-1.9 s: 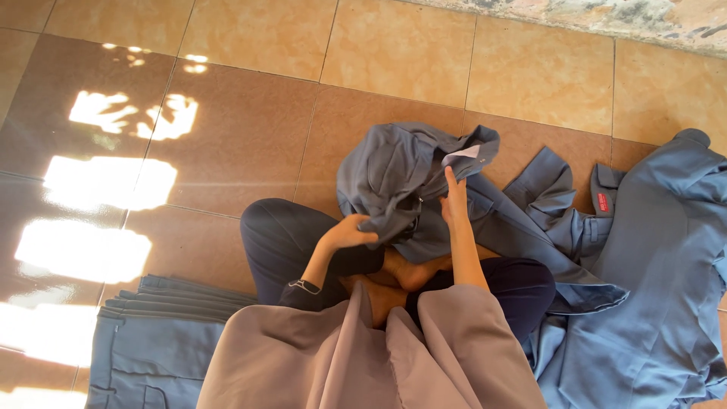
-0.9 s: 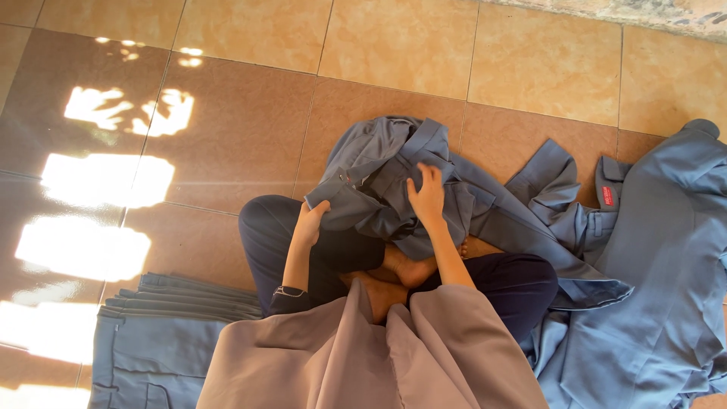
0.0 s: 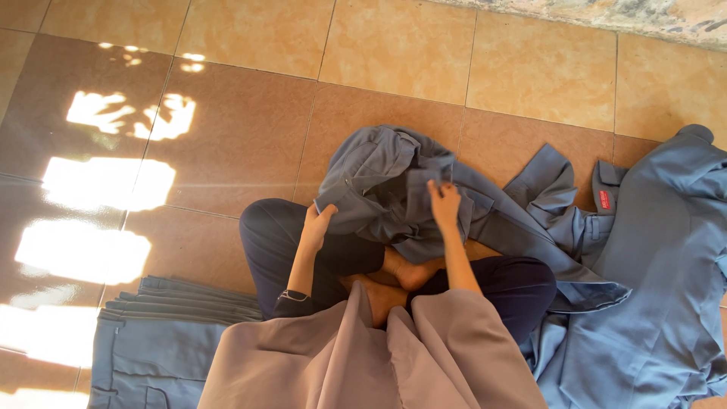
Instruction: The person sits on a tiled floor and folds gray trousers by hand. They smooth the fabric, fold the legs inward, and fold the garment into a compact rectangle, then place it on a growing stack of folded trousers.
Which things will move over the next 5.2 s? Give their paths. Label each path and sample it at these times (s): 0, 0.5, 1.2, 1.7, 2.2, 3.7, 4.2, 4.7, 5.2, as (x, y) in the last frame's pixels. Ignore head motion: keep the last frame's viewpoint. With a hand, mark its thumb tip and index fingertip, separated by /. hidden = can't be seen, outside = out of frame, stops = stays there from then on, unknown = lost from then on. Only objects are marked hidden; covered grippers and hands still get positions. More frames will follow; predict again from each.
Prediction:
gray trousers: (429, 199) (418, 199) (419, 208) (435, 197) (433, 181) (445, 127) (448, 168) (456, 184) (425, 167)
left hand: (337, 209)/(331, 197) (319, 189)/(305, 183) (363, 151)/(350, 145) (359, 146)/(351, 139) (297, 118)/(294, 103) (286, 142)/(268, 127) (394, 215)/(392, 192) (387, 173)/(403, 156) (374, 131)/(394, 118)
right hand: (433, 180)/(438, 182) (444, 144)/(450, 169) (400, 141)/(399, 146) (371, 167)/(364, 142) (405, 190)/(402, 180) (518, 169)/(539, 149) (440, 204)/(442, 203) (429, 200)/(435, 197) (440, 208)/(460, 195)

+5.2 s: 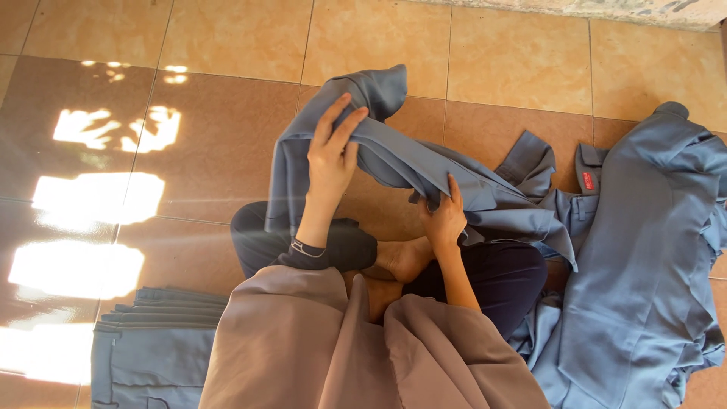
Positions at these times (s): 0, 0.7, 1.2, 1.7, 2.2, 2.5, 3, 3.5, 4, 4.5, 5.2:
gray trousers: (403, 159) (374, 171) (344, 184) (370, 145) (361, 175) (346, 169) (342, 166) (350, 169) (371, 157) (373, 110) (358, 132)
left hand: (347, 125)/(365, 111) (312, 126)/(326, 112) (285, 131)/(299, 115) (276, 135)/(289, 117) (272, 130)/(283, 117) (254, 119)/(261, 108) (232, 118)/(239, 105) (234, 118)/(239, 108) (270, 111)/(246, 101) (226, 153)/(227, 121) (333, 177)/(321, 153)
right hand: (424, 199)/(441, 185) (405, 219)/(416, 218) (378, 226)/(388, 234) (568, 157)/(563, 161) (486, 202)/(489, 199) (472, 200)/(476, 200) (498, 194)/(495, 191) (518, 196)/(512, 184) (551, 169)/(553, 162) (511, 183)/(511, 166) (468, 189)/(481, 179)

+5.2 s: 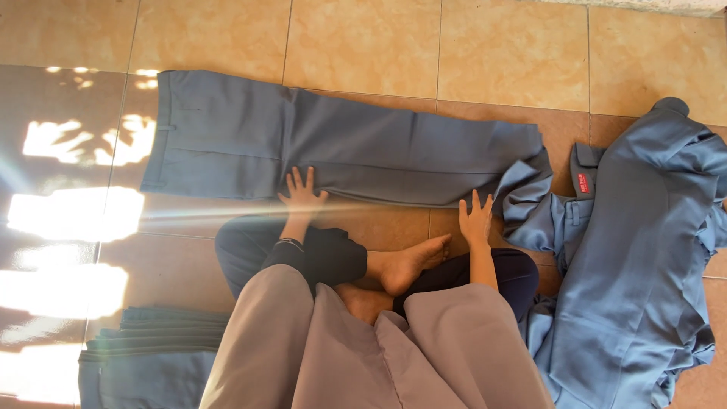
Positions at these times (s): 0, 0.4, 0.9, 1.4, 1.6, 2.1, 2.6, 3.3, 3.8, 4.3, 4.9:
gray trousers: (346, 145) (299, 146) (297, 151) (299, 157) (300, 158) (300, 158) (302, 160) (349, 173) (322, 164) (307, 160) (294, 159)
left hand: (322, 192)/(309, 167) (278, 192)/(253, 168) (328, 206)/(310, 174) (331, 211)/(312, 178) (331, 213)/(311, 178) (323, 213)/(322, 207) (323, 211)/(318, 201) (325, 211)/(312, 184) (340, 197)/(340, 194) (394, 200)/(384, 196) (327, 185)/(320, 182)
right hand: (460, 203)/(474, 192) (460, 202)/(471, 193) (416, 173)/(405, 187) (475, 182)/(482, 182) (477, 198)/(484, 198) (474, 210)/(493, 210) (488, 198)/(494, 202) (512, 202)/(521, 195) (426, 213)/(429, 204) (388, 221)/(389, 213) (422, 213)/(436, 202)

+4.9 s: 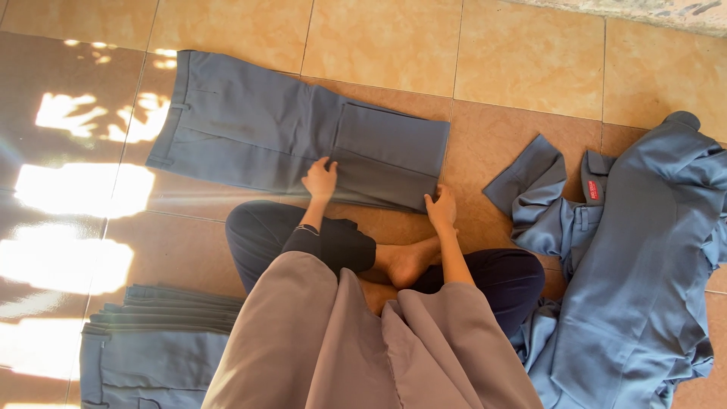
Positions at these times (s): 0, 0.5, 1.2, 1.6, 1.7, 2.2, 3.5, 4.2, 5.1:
gray trousers: (304, 134) (295, 135) (402, 153) (414, 155) (407, 152) (406, 152) (366, 147) (365, 140) (395, 143)
left hand: (334, 163)/(328, 160) (301, 169)/(293, 166) (322, 165)/(307, 150) (336, 173)/(316, 150) (337, 173)/(316, 150) (337, 173)/(318, 151) (309, 150)/(306, 150) (374, 216)/(372, 173) (382, 217)/(377, 172)
right hand: (425, 196)/(439, 186) (414, 188)/(426, 184) (527, 187)/(535, 189) (499, 169)/(507, 162) (467, 174)/(474, 165) (437, 193)/(452, 173) (414, 192)/(436, 167) (418, 197)/(409, 185) (410, 200)/(430, 183)

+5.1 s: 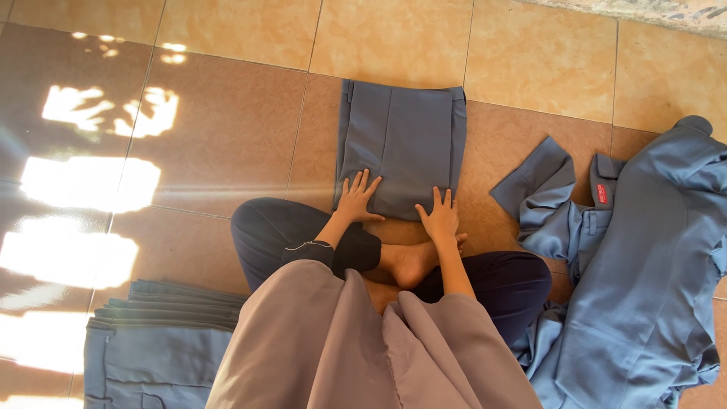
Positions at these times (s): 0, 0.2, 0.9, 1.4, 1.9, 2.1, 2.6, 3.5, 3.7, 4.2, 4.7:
gray trousers: (400, 148) (400, 152) (400, 153) (401, 155) (399, 154) (400, 155) (456, 113) (420, 139) (420, 140) (409, 145) (408, 145)
left hand: (385, 221)/(381, 176) (377, 189)/(364, 171) (359, 177)/(340, 168) (358, 190)/(340, 188) (362, 197)/(346, 165) (391, 230)/(382, 181) (445, 209)/(443, 190) (360, 182)/(348, 174) (354, 181)/(347, 177) (347, 189)/(345, 186) (369, 180)/(349, 177)
right hand: (415, 205)/(435, 188) (421, 206)/(444, 196) (422, 200)/(434, 193) (432, 198)/(436, 198) (431, 199)/(456, 194) (430, 194)/(446, 182) (409, 150)/(422, 119) (448, 191)/(469, 177) (449, 192)/(471, 186) (444, 195)/(460, 190) (437, 193)/(452, 193)

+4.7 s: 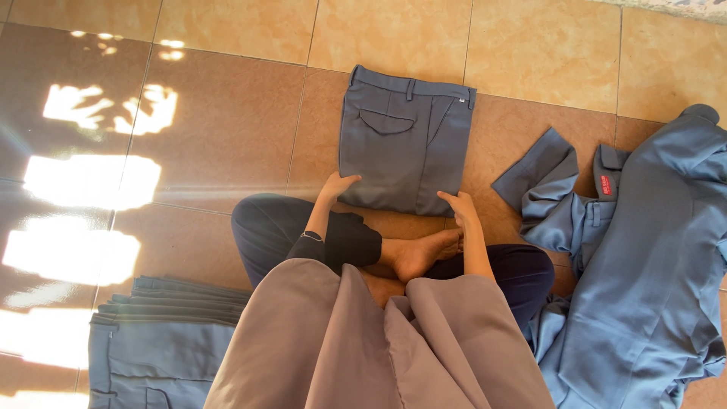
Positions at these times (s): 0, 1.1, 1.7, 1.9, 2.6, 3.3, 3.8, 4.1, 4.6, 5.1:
gray trousers: (406, 142) (404, 146) (403, 149) (405, 153) (404, 179) (318, 177) (173, 267) (107, 362) outside (177, 377)
left hand: (366, 178)/(346, 175) (346, 163)/(336, 158) (362, 157)/(350, 154) (366, 151)/(349, 150) (354, 160)/(352, 160) (244, 200)/(247, 192) (119, 342)/(131, 325) outside outside outside
right hand: (434, 190)/(450, 190) (446, 183)/(458, 179) (439, 184)/(448, 174) (441, 173)/(453, 174) (457, 173)/(457, 174) (390, 162)/(390, 154) (233, 211)/(222, 198) (137, 291)/(118, 285) (168, 356)/(175, 344) (227, 325)/(236, 321)

